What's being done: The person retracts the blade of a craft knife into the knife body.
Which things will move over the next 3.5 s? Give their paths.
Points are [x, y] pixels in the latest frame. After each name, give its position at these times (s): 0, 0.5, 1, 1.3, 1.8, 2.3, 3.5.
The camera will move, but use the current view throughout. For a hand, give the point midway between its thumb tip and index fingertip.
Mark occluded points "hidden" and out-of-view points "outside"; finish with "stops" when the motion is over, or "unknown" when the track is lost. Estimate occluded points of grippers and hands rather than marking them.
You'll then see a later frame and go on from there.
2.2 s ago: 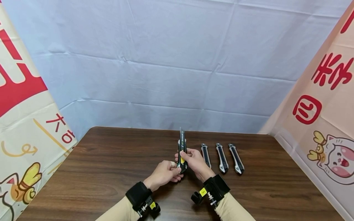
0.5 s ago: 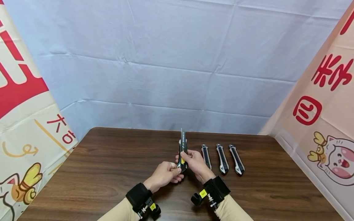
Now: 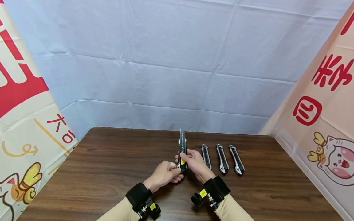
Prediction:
black craft knife with yellow slider: [183, 152] [183, 153] [182, 152] [182, 152] [182, 152] [182, 153] [183, 160]
right hand: [184, 152] [184, 153] [183, 153] [184, 153] [183, 154] [184, 154] [186, 161]

